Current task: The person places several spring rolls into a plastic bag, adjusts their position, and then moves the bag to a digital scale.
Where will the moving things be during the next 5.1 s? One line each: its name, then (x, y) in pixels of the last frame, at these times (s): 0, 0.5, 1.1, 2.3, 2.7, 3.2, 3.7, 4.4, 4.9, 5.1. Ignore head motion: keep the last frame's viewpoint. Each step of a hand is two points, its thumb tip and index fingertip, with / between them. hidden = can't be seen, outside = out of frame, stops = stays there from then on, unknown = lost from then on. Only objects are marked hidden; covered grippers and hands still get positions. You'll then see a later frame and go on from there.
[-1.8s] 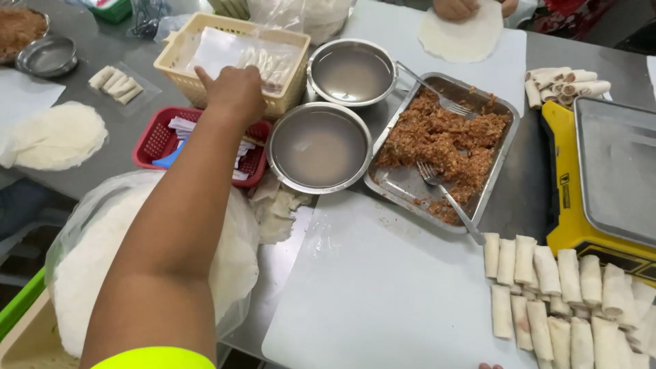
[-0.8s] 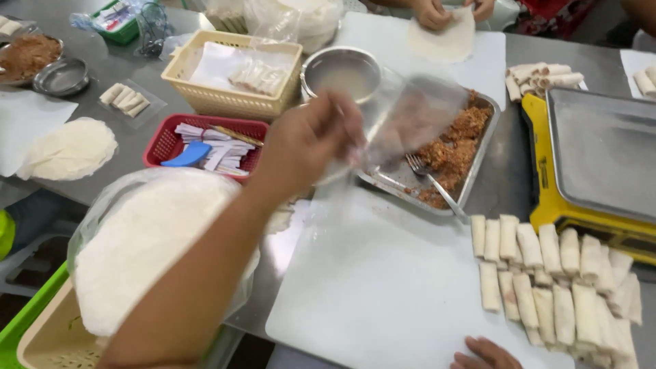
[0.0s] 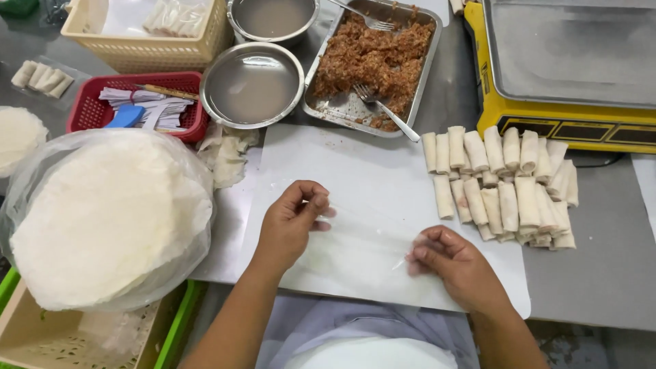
clear plastic bag: (364, 234) (235, 176) (279, 213) (290, 210) stops
spring roll: hidden hidden hidden (373, 252) (375, 254) (388, 259) (383, 274) stops
spring roll: hidden hidden hidden (376, 237) (384, 244) (396, 244) (390, 265) stops
spring roll: hidden hidden hidden (454, 263) (430, 258) (413, 238) (396, 254) (402, 253) stops
left hand: (323, 196)/(324, 201) (260, 195)/(259, 202) (290, 212)/(282, 190) (356, 235)/(362, 232) (390, 267)/(373, 230) (410, 268)/(386, 235) (406, 275)/(391, 232) (408, 274)/(394, 234) (417, 275)/(393, 232) (416, 273)/(392, 230)
right hand: (418, 250)/(416, 248) (436, 200)/(441, 187) (393, 205)/(389, 194) (394, 257)/(390, 248) (432, 273)/(426, 249) (414, 254)/(417, 238) (408, 266)/(396, 249) (580, 322)/(576, 294) (446, 204)/(440, 183) (434, 221)/(436, 224)

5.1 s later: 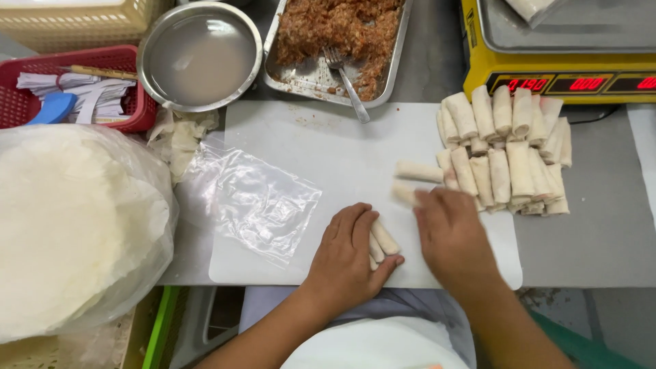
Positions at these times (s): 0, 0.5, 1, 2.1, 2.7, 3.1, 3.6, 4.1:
spring roll: (375, 248) (385, 242) (387, 243) (375, 243) (371, 243) (373, 243) (367, 237) (374, 245)
spring roll: (384, 237) (392, 228) (396, 231) (382, 232) (379, 233) (381, 233) (376, 229) (373, 230)
spring roll: (412, 196) (397, 220) hidden (385, 222) (384, 222) (387, 222) (382, 219) (382, 219)
spring roll: (419, 172) (419, 172) (416, 179) (394, 211) (395, 211) (395, 210) (384, 205) (383, 209)
spring roll: (520, 169) (520, 169) (520, 169) (520, 169) (510, 172) (397, 197) (389, 194) (387, 195)
left hand: (401, 256)/(373, 212) (398, 255)/(385, 207) (400, 252)/(385, 207) (369, 258)/(368, 222) (369, 202)/(377, 187) (374, 195)/(376, 193) (345, 246)/(350, 241) (367, 268)/(375, 229)
right hand: (417, 199)/(420, 199) (400, 243)/(392, 220) (425, 190)/(421, 175) (409, 223)/(393, 209) (507, 187)/(520, 177) (413, 211)/(408, 199) (374, 247)/(377, 193) (381, 230)/(383, 186)

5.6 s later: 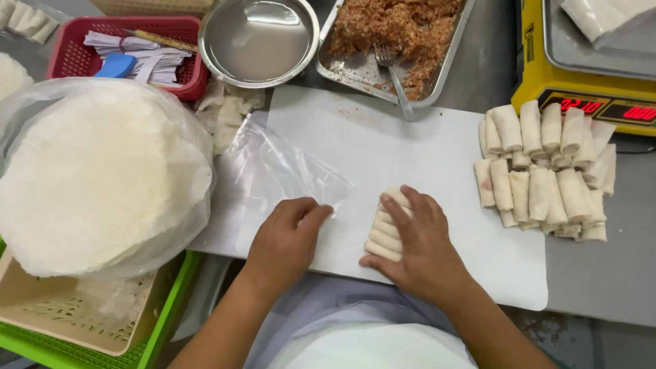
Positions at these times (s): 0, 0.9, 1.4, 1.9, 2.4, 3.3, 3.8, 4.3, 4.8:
clear plastic bag: (287, 174) (281, 181) (281, 187) (287, 186) (294, 198) (329, 205) (326, 214) (338, 204) (329, 209)
spring roll: (382, 251) (352, 259) (341, 249) (317, 245) (295, 241) (328, 243) (319, 266) (330, 255) (324, 222)
spring roll: (385, 240) (352, 247) (342, 235) (324, 236) (306, 236) (340, 235) (331, 261) (343, 251) (336, 223)
spring roll: (387, 229) (349, 236) (346, 226) (331, 229) (316, 231) (350, 230) (341, 255) (352, 245) (346, 225)
spring roll: (390, 218) (348, 226) (349, 215) (338, 221) (326, 227) (356, 226) (350, 248) (363, 238) (355, 221)
spring roll: (393, 208) (351, 214) (349, 204) (338, 210) (336, 224) (362, 222) (358, 240) (371, 231) (363, 214)
spring roll: (397, 197) (353, 202) (348, 192) (340, 197) (345, 218) (372, 218) (366, 230) (377, 220) (368, 205)
left hand: (318, 221)/(328, 208) (314, 241)/(316, 222) (317, 250)/(312, 239) (321, 255)/(316, 240) (303, 270)/(307, 244) (348, 265)/(334, 234) (295, 172)/(284, 159) (327, 283)/(326, 253) (334, 288)/(337, 270)
right hand: (365, 263)/(386, 195) (344, 276)/(350, 218) (331, 280)/(341, 237) (322, 240)/(312, 205) (363, 240)/(367, 220) (393, 251)/(392, 228) (387, 256)/(389, 242) (341, 285)/(347, 246) (336, 244)/(352, 213)

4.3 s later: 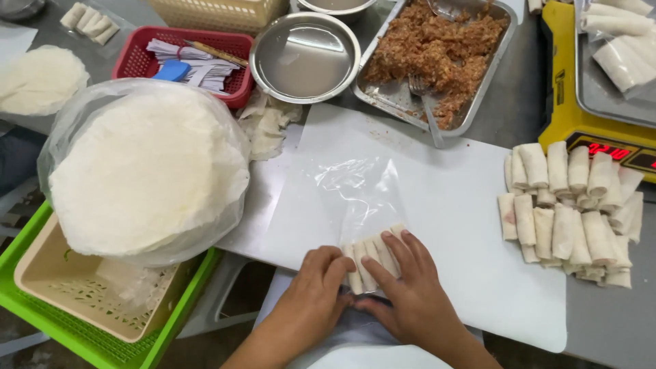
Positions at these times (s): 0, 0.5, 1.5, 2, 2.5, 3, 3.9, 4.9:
clear plastic bag: (366, 220) (357, 223) (353, 218) (359, 220) (363, 225) (364, 225) (368, 234) (356, 239)
spring roll: (353, 269) (350, 236) (328, 214) (343, 242) (344, 235) (330, 222) (333, 244) (318, 244)
spring roll: (365, 266) (361, 239) (339, 207) (355, 233) (352, 228) (342, 216) (339, 234) (324, 230)
spring roll: (375, 261) (371, 241) (366, 232) (363, 227) (362, 223) (354, 212) (347, 225) (335, 224)
spring roll: (385, 256) (379, 239) (350, 200) (370, 220) (369, 218) (364, 208) (354, 217) (342, 217)
spring roll: (394, 250) (388, 233) (363, 197) (376, 211) (377, 211) (372, 204) (359, 208) (349, 208)
spring roll: (402, 240) (394, 224) (378, 193) (383, 201) (383, 202) (381, 199) (363, 197) (355, 198)
left hand: (346, 297)/(349, 267) (353, 302)/(358, 284) (373, 233)/(388, 227) (365, 298)/(371, 283) (366, 295)/(368, 293) (367, 302)/(373, 293) (343, 178)/(353, 171) (300, 237)/(306, 208)
right hand: (360, 300)/(370, 262) (359, 259)/(378, 230) (397, 277)/(395, 254) (383, 292)/(375, 278) (363, 254)/(366, 262) (359, 278)/(340, 248) (382, 252)/(366, 229) (340, 270)/(341, 266)

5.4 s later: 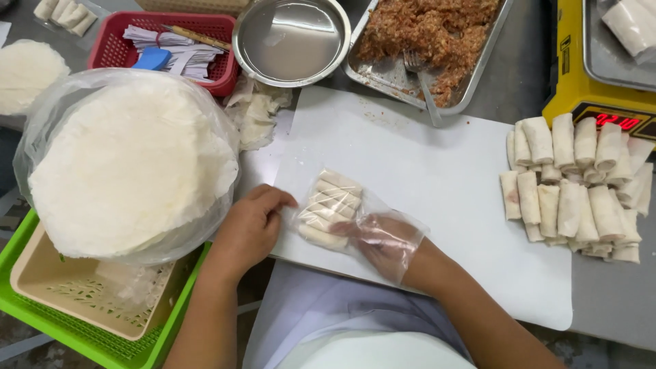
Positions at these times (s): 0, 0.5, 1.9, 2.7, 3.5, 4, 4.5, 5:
spring roll: (322, 238) (322, 240) (318, 242) (320, 244) (327, 251) (313, 245) stops
spring roll: (321, 223) (324, 228) (321, 230) (323, 234) (329, 240) (318, 233) stops
left hand: (277, 209)/(295, 200) (307, 215)/(313, 203) (301, 230)/(311, 215) (323, 214)/(319, 192) (314, 229)/(320, 224) (304, 202)/(307, 187) (334, 231)/(352, 212) (322, 202)/(331, 190)
right hand: (347, 232)/(342, 221) (367, 245)/(338, 236) (360, 250)/(314, 225) (373, 245)/(356, 228) (371, 259)/(339, 249) (367, 267)/(346, 242) (371, 250)/(342, 228) (369, 239)/(349, 216)

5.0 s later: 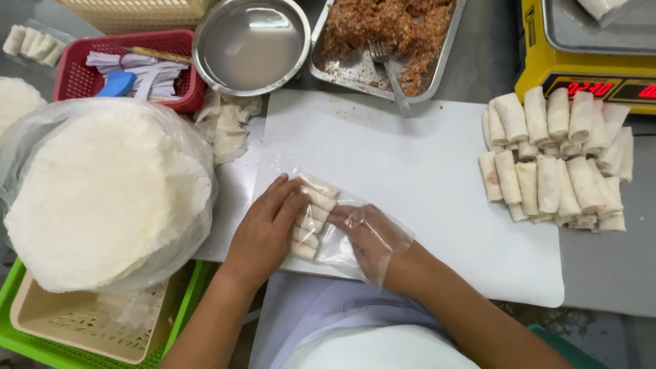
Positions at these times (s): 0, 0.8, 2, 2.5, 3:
clear plastic bag: (343, 228) (336, 234) (353, 232) (317, 210) (444, 174)
spring roll: (301, 250) (286, 243) (287, 240) hidden hidden
spring roll: (305, 238) (293, 232) (294, 228) hidden hidden
spring roll: (311, 224) (300, 221) (302, 215) hidden hidden
spring roll: (319, 186) (320, 190) (334, 188) hidden hidden
small bunch of spring rolls: (498, 176) (498, 176) (498, 176) (461, 192) (439, 226)
left hand: (300, 210)/(309, 197) (368, 291)/(378, 288) (369, 301)/(379, 229) (298, 218)/(312, 217) (404, 167)/(412, 165)
right hand: (354, 241)/(332, 220) (346, 296)/(310, 265) (522, 190)/(539, 170) (462, 213)/(456, 185) (433, 233)/(441, 216)

